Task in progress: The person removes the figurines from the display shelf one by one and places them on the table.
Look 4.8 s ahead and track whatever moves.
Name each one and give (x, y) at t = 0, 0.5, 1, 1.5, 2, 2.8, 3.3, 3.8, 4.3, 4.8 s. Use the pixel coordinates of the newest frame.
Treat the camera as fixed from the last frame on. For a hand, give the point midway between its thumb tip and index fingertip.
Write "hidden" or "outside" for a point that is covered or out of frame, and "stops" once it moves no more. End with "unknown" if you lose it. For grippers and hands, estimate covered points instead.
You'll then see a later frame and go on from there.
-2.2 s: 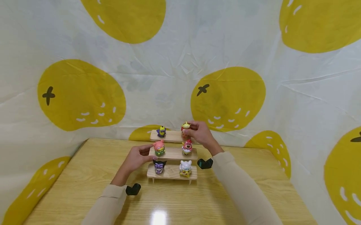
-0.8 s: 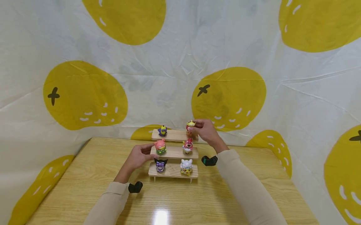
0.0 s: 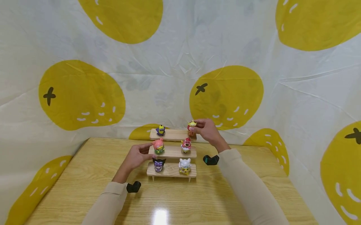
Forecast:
yellow-headed figurine in red outfit: (192, 128) (194, 127) (196, 127) (198, 127) (200, 128) (204, 128) (207, 129) (210, 130) (212, 131) (214, 131)
right hand: (194, 125) (196, 125) (199, 125) (201, 125) (202, 126) (207, 126) (210, 126) (213, 127) (215, 128) (216, 130)

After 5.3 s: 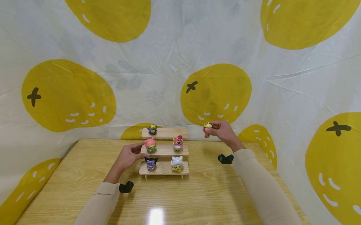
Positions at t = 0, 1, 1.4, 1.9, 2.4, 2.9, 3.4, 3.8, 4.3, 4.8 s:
yellow-headed figurine in red outfit: (208, 129) (212, 131) (213, 131) (215, 132) (218, 133) (219, 134) (219, 135) (220, 135) stops
right hand: (209, 128) (215, 128) (217, 128) (219, 129) (221, 130) (223, 131) (222, 132) stops

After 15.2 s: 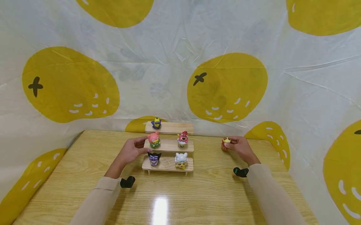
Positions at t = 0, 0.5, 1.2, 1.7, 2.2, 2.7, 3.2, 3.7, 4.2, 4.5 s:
right hand: (229, 142) (229, 143) (233, 137) (229, 133) (220, 131) (213, 129) (207, 128) (205, 127) (203, 126) (200, 125)

